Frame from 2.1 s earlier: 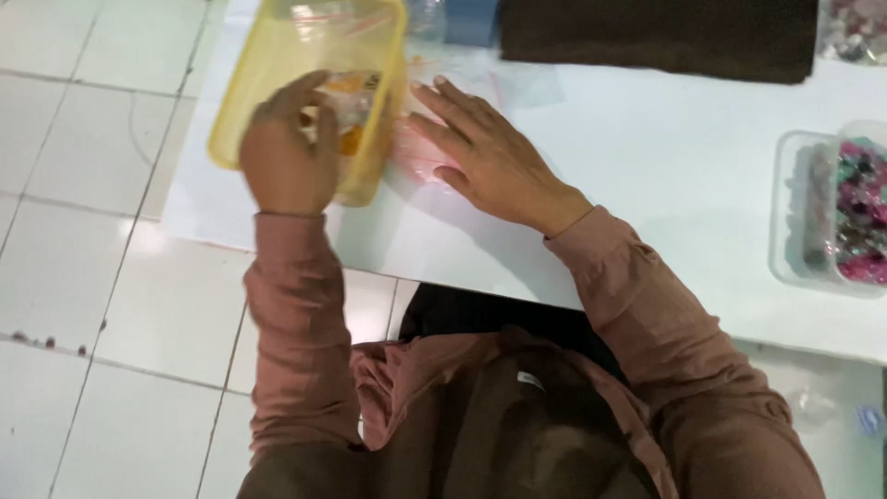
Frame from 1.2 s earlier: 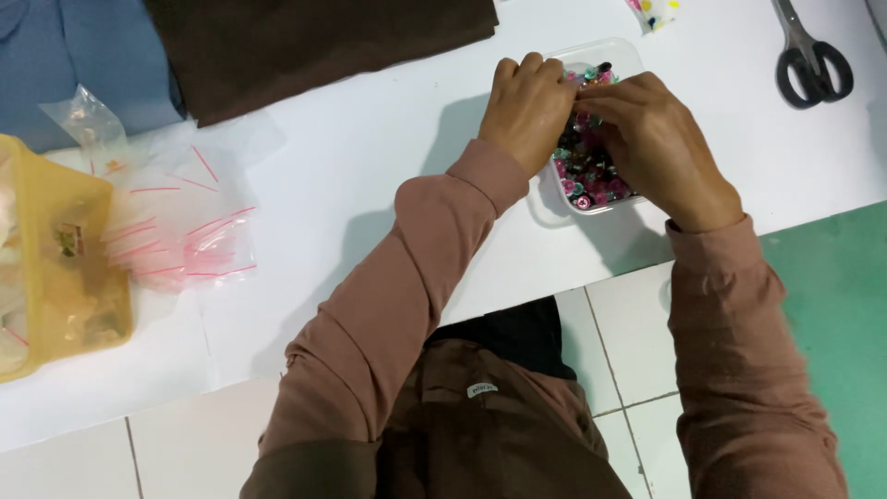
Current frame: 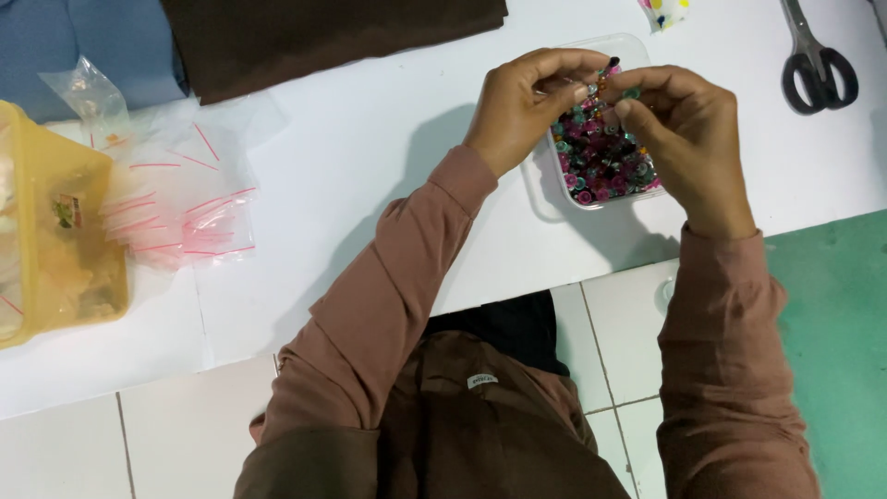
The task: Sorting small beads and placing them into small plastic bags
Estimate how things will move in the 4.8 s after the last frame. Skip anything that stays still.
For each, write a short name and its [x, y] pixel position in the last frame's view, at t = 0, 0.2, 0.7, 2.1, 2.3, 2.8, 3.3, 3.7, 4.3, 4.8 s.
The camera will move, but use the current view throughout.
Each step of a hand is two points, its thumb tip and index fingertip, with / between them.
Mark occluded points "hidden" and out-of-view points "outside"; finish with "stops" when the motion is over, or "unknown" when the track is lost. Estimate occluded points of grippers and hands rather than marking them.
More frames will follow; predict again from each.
teal bead: hidden [468, 101] hidden [368, 143] stops
teal bead: hidden [515, 153] [413, 172] stops
left hand: [586, 90]/[605, 62] [475, 109]/[495, 87] [405, 147]/[417, 127] [558, 114]/[581, 126] [569, 102]/[601, 104] [548, 99]/[569, 95] [542, 92]/[553, 115] [571, 105]/[582, 96] [373, 129]/[376, 124] [400, 179]/[376, 105]
right hand: [614, 103]/[611, 84] [506, 160]/[491, 148] [466, 179]/[449, 168] [628, 143]/[604, 127] [588, 160]/[564, 140] [610, 144]/[591, 126] [602, 118]/[598, 116] [602, 98]/[592, 85] [405, 142]/[387, 138] [412, 128]/[370, 117]

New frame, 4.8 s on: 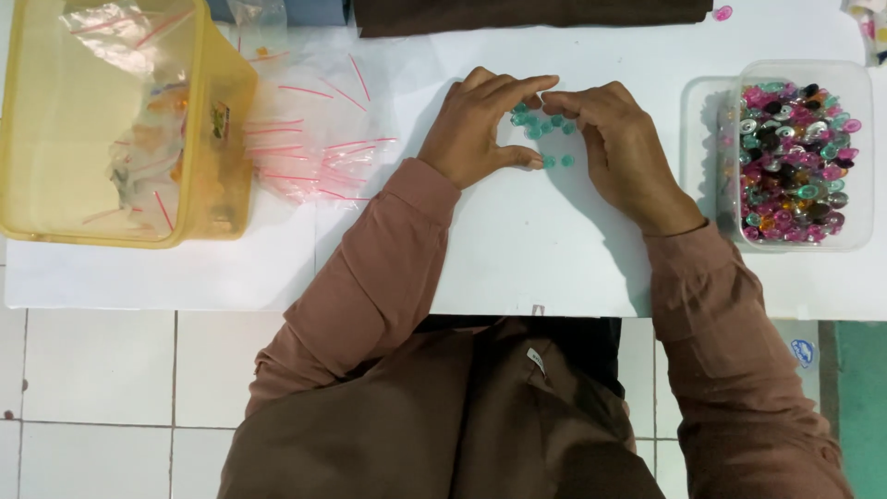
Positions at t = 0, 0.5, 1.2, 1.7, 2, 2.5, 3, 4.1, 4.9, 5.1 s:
pink bead: [722, 12] hidden hidden [632, 107] [733, 146] [674, 133] hidden hidden hidden hidden
left hand: [544, 168]/[553, 83] [546, 166]/[553, 85] [545, 181]/[556, 94] [540, 162]/[559, 98] [541, 163]/[560, 99] [539, 164]/[557, 100] [541, 163]/[559, 101] [534, 154]/[543, 82] [532, 150]/[542, 85] [525, 138]/[542, 86]
right hand: [587, 118]/[549, 96] [658, 45]/outside [613, 94]/[630, 39] [634, 106]/[621, 72] [778, 130]/[775, 95] [728, 131]/[732, 102] [680, 135]/[664, 126] [571, 119]/[555, 95] [568, 120]/[554, 109] [545, 141]/[543, 126]

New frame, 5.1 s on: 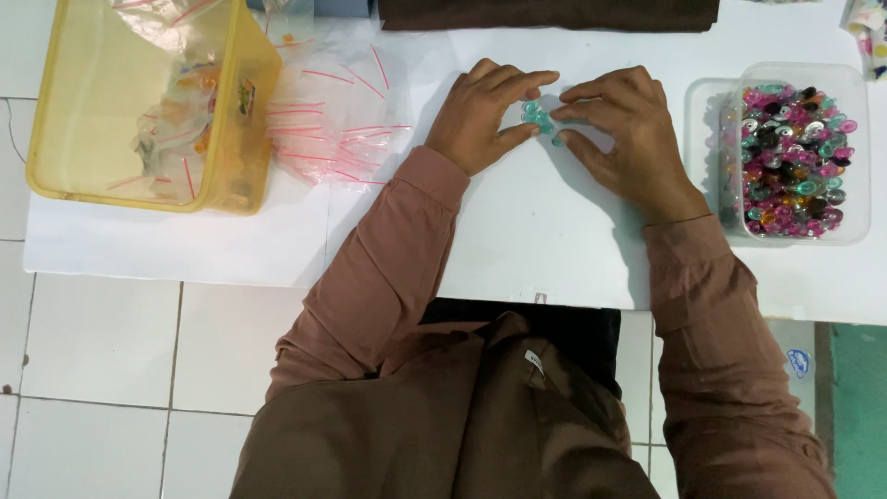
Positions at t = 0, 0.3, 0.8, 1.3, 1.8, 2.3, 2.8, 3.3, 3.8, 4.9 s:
left hand: [535, 130]/[554, 78] [531, 126]/[555, 83] [532, 123]/[553, 80] [529, 123]/[552, 82] [534, 126]/[554, 88] [533, 127]/[546, 115] [530, 129]/[541, 102] [538, 123]/[548, 103] [522, 121]/[551, 97] [524, 116]/[549, 95]
right hand: [555, 130]/[555, 114] [549, 137]/[546, 124] [610, 94]/[580, 88] [596, 123]/[575, 96] [577, 129]/[567, 101] [576, 128]/[565, 104] [586, 136]/[582, 94] [583, 123]/[572, 103] [600, 131]/[581, 98] [576, 123]/[566, 104]

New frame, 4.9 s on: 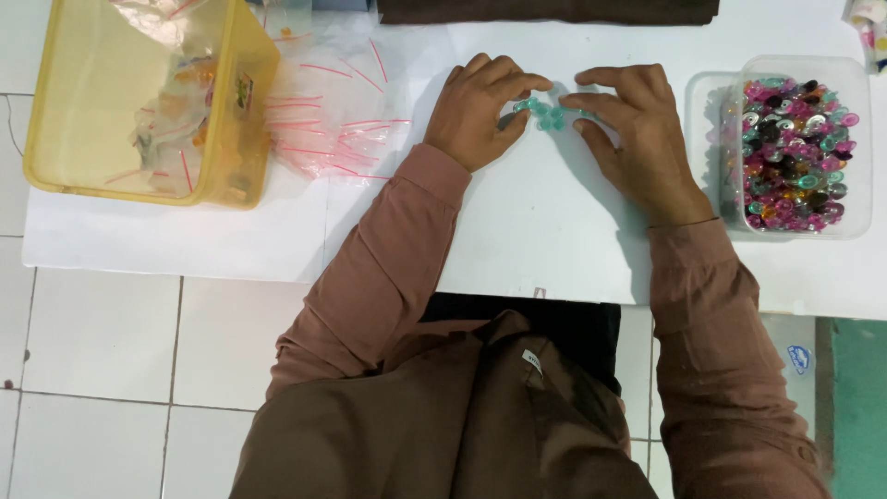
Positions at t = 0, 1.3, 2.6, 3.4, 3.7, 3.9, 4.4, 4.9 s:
right hand: [576, 117]/[565, 98] [595, 104]/[595, 90] [572, 124]/[563, 90] [618, 105]/[601, 79] [607, 112]/[595, 87] [603, 115]/[593, 94] [598, 117]/[588, 95] [591, 116]/[585, 104]

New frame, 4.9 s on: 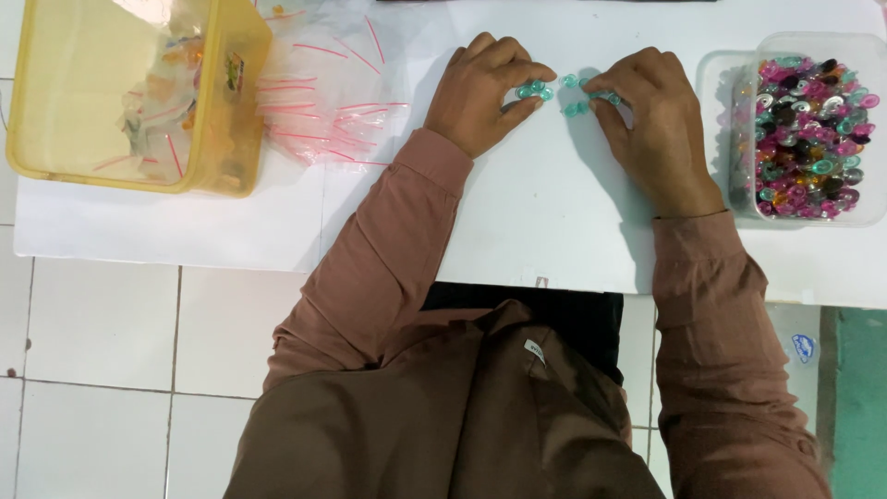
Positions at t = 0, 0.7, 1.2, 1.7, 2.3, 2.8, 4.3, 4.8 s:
small bunch of teal beads: [556, 93] [555, 92] [545, 94] [543, 94] stops
right hand: [597, 97]/[591, 84] [615, 86]/[610, 68] [587, 87]/[559, 77] [588, 84]/[579, 72] [598, 93]/[581, 75] [579, 110]/[573, 85] [576, 114]/[574, 108] [575, 114]/[573, 109]

